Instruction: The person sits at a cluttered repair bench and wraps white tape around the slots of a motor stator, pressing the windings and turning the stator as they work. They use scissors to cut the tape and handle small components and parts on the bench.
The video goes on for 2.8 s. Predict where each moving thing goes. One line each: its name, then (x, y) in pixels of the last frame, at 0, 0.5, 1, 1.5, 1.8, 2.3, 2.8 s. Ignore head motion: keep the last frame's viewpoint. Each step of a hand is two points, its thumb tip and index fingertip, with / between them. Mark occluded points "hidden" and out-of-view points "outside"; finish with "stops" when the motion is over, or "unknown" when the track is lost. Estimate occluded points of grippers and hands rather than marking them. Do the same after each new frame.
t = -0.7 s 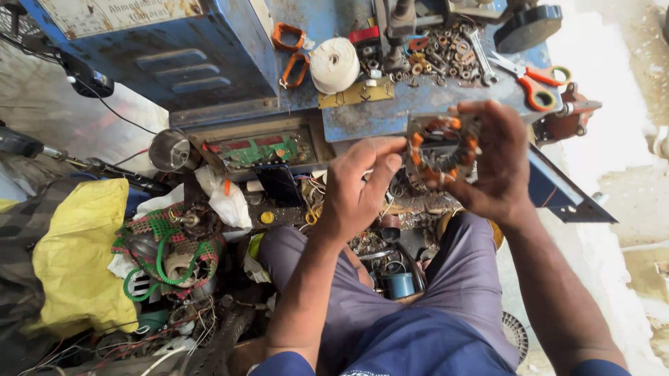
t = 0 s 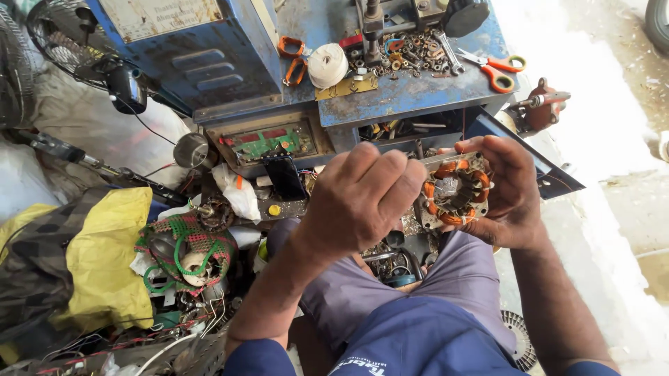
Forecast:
motor stator with copper windings: (455, 191) (441, 177) (428, 154) (414, 130) (393, 84) stops
left hand: (412, 185)/(417, 168) (439, 232)/(417, 198) (407, 201)/(383, 171) (383, 153)/(357, 125) (380, 90)/(360, 63) (378, 71)/(372, 72) (378, 72)/(372, 76)
right hand: (455, 228)/(491, 138) (439, 213)/(480, 131) (426, 195)/(460, 108) (415, 168)/(441, 86) (394, 121)/(412, 44) (390, 122)/(411, 44) (389, 121)/(406, 49)

